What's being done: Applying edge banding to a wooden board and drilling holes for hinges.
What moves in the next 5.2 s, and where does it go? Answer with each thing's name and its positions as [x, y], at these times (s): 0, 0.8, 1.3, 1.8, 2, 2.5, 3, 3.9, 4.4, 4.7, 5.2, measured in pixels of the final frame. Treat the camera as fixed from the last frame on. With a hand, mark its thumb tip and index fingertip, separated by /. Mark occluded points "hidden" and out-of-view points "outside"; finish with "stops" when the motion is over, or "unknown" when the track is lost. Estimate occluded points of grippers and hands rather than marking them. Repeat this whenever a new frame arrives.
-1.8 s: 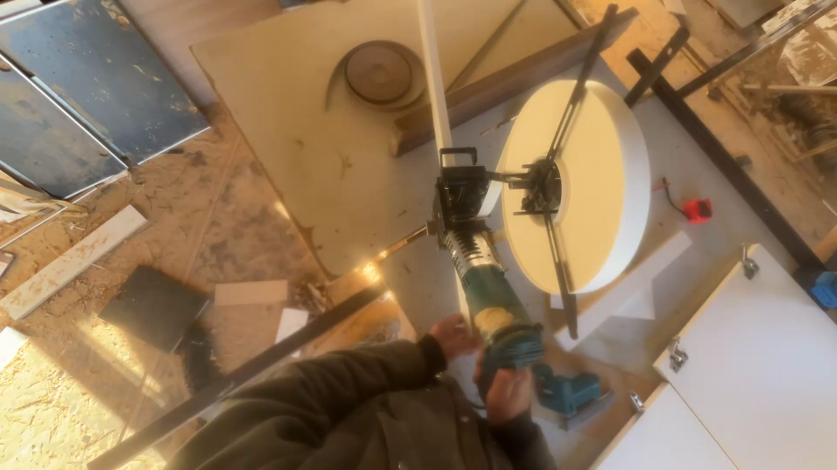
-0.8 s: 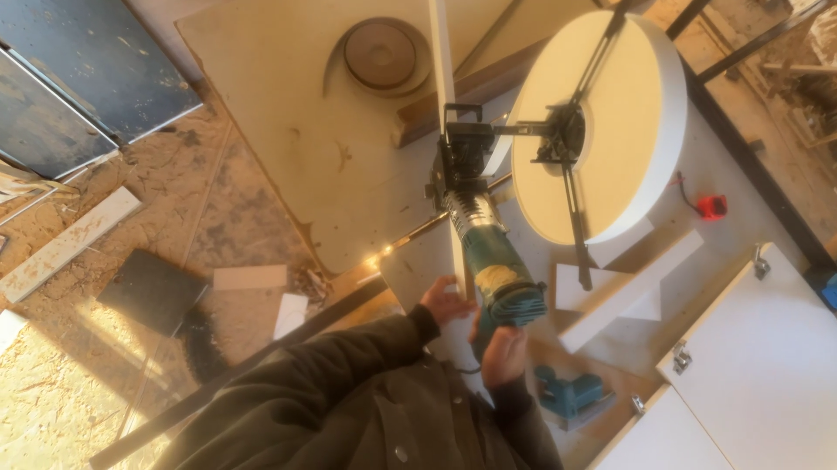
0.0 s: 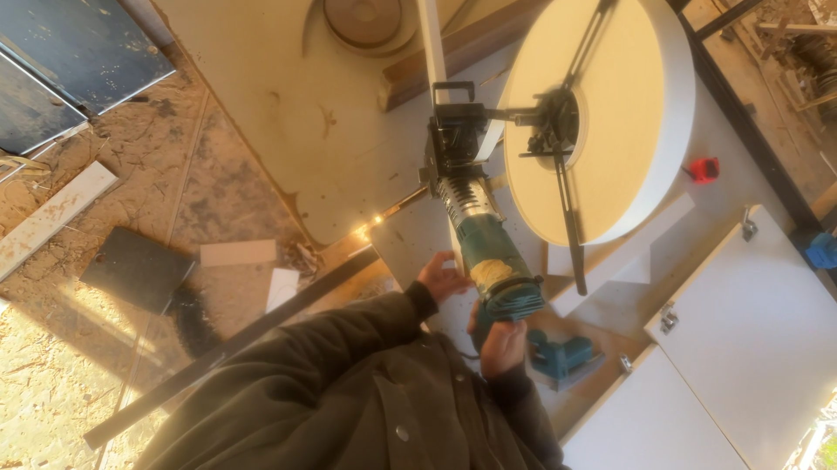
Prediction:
handheld edge banding machine with white tape roll: [534, 146] [545, 176] [549, 190] [553, 206] [553, 212] [547, 204] [531, 124] [527, 98] [530, 120] [533, 126] [530, 145]
long white wooden board: [437, 76] [441, 93] [442, 102] [441, 109] [441, 111] [440, 98] [433, 49] [436, 27] [434, 43] stops
left hand: [468, 280]/[458, 256] [465, 280]/[455, 256] [466, 277]/[454, 255] [466, 275]/[455, 253] [464, 275]/[453, 253] [459, 262]/[451, 240] [453, 213]/[446, 198] [448, 187]/[444, 169] [444, 189]/[441, 169] [443, 188]/[440, 174] [438, 179]/[431, 177]
right hand: [513, 326]/[477, 313] [522, 348]/[483, 337] [528, 364]/[486, 347] [531, 377]/[490, 349] [533, 378]/[493, 349] [469, 335]/[479, 336] [454, 257]/[464, 261] [451, 225]/[466, 216] [451, 241]/[465, 234] [451, 243]/[465, 234] [452, 258]/[466, 249]

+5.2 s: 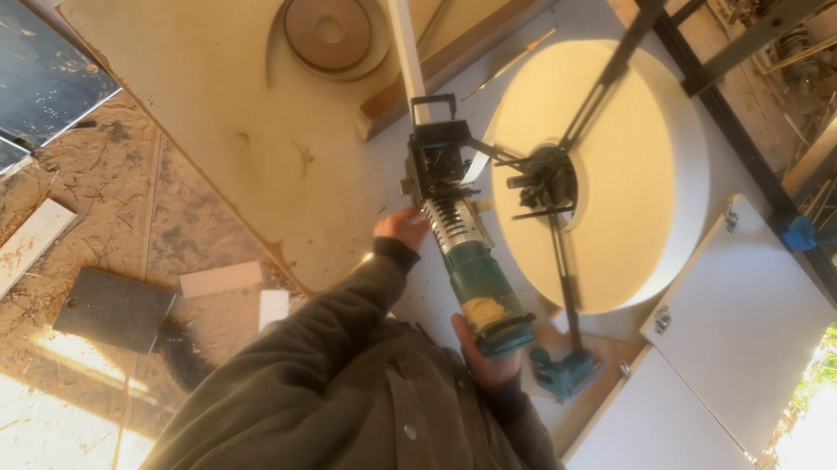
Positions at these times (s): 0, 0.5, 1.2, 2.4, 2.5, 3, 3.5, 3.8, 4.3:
handheld edge banding machine with white tape roll: [526, 198] [521, 190] [524, 201] [518, 209] [517, 210] [519, 210] [513, 215] [513, 221] [518, 239]
long white wooden board: [413, 85] [411, 75] [412, 83] [410, 66] [410, 66] [413, 68] [408, 81] stops
left hand: [429, 219]/[421, 216] [431, 208]/[409, 169] [433, 207]/[397, 156] [469, 144]/[450, 86] [466, 157]/[455, 87] [423, 92]/[403, 64] [421, 91]/[416, 121] [419, 89]/[413, 111] [417, 87]/[409, 107]
right hand: [456, 324]/[469, 311] [453, 316]/[466, 302] [452, 327]/[466, 309] [451, 332]/[470, 315] [451, 333]/[467, 315] [451, 332]/[466, 319] [448, 337]/[464, 321] [449, 338]/[459, 328] [453, 347]/[463, 336]

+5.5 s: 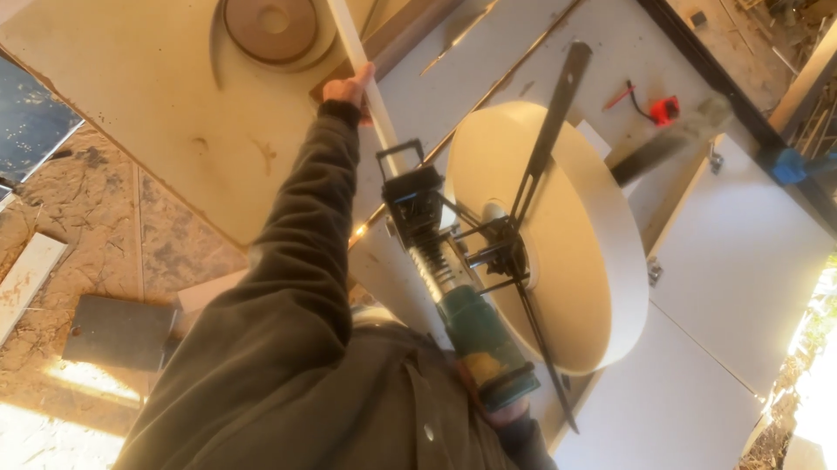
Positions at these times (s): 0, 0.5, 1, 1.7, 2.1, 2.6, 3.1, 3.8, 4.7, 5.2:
handheld edge banding machine with white tape roll: [500, 258] [554, 285] [570, 248] [551, 246] stops
long white wooden board: [362, 68] [365, 89] [357, 79] [358, 70] [366, 77] [380, 142] [372, 195] [424, 326] [439, 341] [440, 345]
left hand: [371, 62]/[370, 87] [366, 67]/[366, 89] [361, 62]/[362, 87] [371, 87]/[373, 114] [409, 200]/[410, 205] [376, 119]/[375, 119] [353, 116]/[359, 125] [382, 270]/[388, 275] [382, 318]/[388, 278] [372, 297]/[375, 263]
right hand: [460, 372]/[467, 356] [488, 390]/[514, 369] [488, 306]/[505, 300] [461, 343]/[474, 331] [411, 266]/[442, 247] [425, 341]/[439, 323] [458, 418]/[473, 401] [499, 389]/[504, 383] [481, 379]/[505, 359] [479, 386]/[507, 362]

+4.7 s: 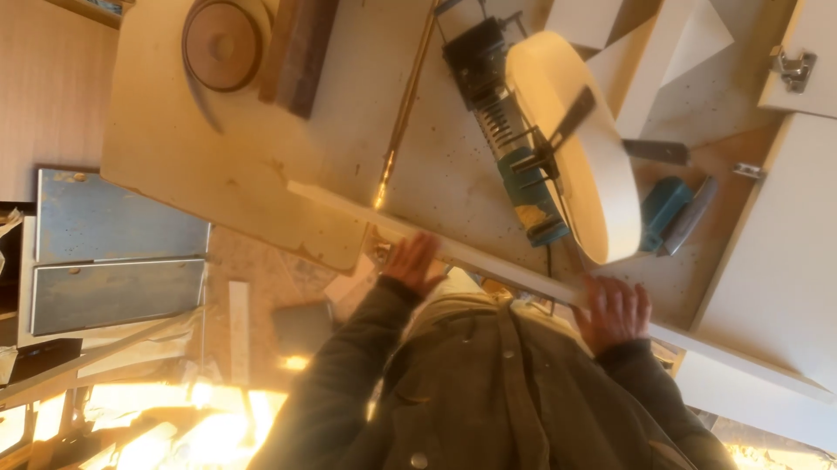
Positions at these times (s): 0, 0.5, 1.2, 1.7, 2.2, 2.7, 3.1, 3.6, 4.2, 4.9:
long white wooden board: [523, 277] [525, 282] [494, 270] [501, 271] [501, 271] [501, 271] [419, 232] [409, 232] stops
gray utility knife: [692, 215] [692, 215] [692, 215] [697, 221] [701, 315] [487, 301] [431, 241] [368, 221] [363, 214] [367, 208]
left hand: [446, 278]/[432, 240] [425, 263]/[412, 232] [450, 278]/[442, 246] [462, 301]/[469, 288] [464, 303]/[465, 294] [431, 291]/[428, 282] [376, 232]/[375, 230] [358, 214]/[363, 219] [349, 211]/[356, 214] [353, 207]/[358, 204]
right hand: [575, 305]/[593, 277] [575, 313]/[597, 280] [676, 262]/[666, 255] [666, 227]/[680, 224] [668, 314]/[664, 311] [467, 310]/[461, 291] [416, 247]/[412, 230] [371, 222]/[365, 205] [372, 218]/[365, 200] [375, 214]/[367, 194]

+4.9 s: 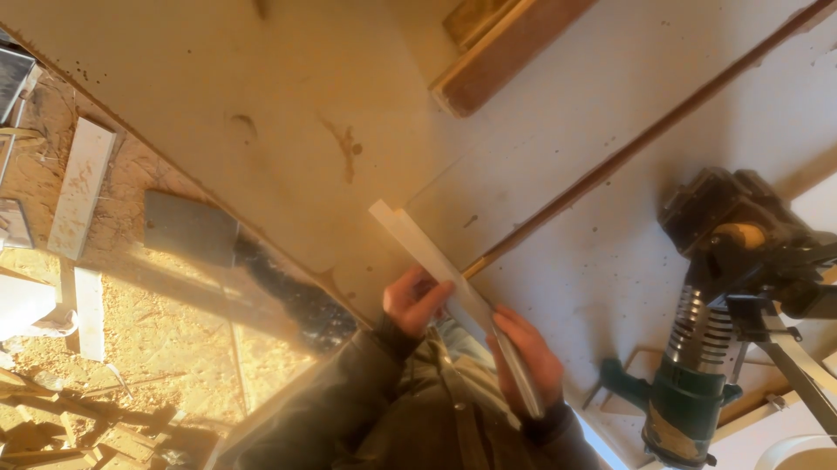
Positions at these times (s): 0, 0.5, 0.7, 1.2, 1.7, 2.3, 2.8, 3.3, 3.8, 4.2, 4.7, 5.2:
long white wooden board: [458, 290] [455, 288] [458, 288] [452, 280] [448, 274] [457, 283] [452, 282] [451, 278] [504, 343] [540, 381] [531, 359] [515, 363]
gray utility knife: [518, 372] [517, 373] [531, 383] [520, 384] [487, 342] [503, 358] [488, 338] [481, 326] [557, 286] [563, 296] stops
teal edge band end cutter: hidden hidden hidden hidden hidden hidden hidden hidden hidden hidden [694, 435] outside
left hand: [445, 287]/[448, 277] [410, 259]/[426, 263] [399, 248]/[366, 221] [422, 256]/[387, 199] [424, 258]/[389, 201] [428, 262]/[390, 204] [426, 262]/[390, 204] [427, 266]/[390, 209] [451, 293]/[431, 273] [449, 275]/[450, 273] [425, 222]/[422, 215] [479, 357]/[479, 357]
right hand: [491, 339]/[500, 315] [489, 337]/[499, 315] [504, 349]/[512, 329] [505, 354]/[508, 328] [470, 310]/[475, 288] [486, 335]/[490, 311] [472, 316]/[475, 293] [464, 313]/[468, 290] [552, 317]/[572, 318] [576, 459]/[581, 457] [711, 404]/[700, 390] outside

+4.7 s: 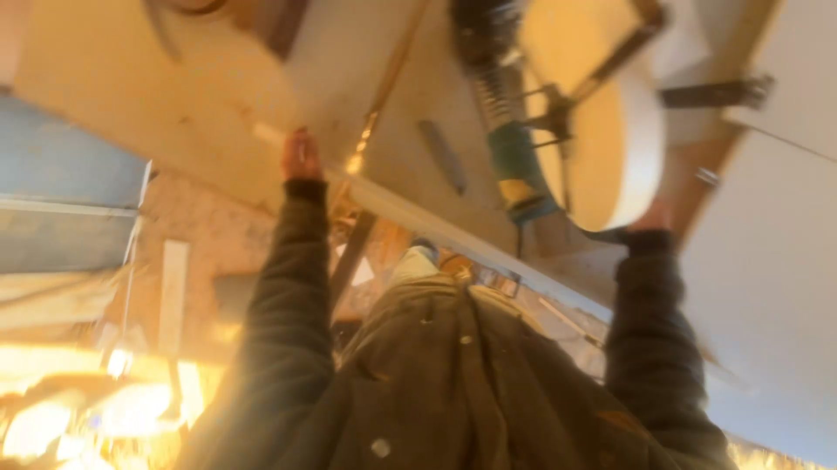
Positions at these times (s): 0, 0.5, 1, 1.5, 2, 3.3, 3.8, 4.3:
long white wooden board: [477, 248] [436, 234] [322, 172] [284, 155] [340, 174] [308, 173] [324, 189] [322, 201]
teal edge band end cutter: [621, 232] [556, 313] [356, 242] [287, 202] [269, 186] [286, 170] [277, 160] [278, 161]
left hand: [308, 138]/[306, 136] [393, 229]/[403, 238] [330, 247]/[337, 217] [309, 207]/[310, 200] [274, 172]/[280, 176] [301, 164]/[298, 159] [265, 183]/[288, 155] [250, 173]/[289, 148]
right hand: [627, 201]/[627, 202] [554, 285]/[521, 281] [330, 210]/[328, 232] [275, 164]/[274, 176] [346, 191]/[341, 167] [293, 193]/[299, 149] [304, 182]/[302, 154] [285, 195]/[294, 167]

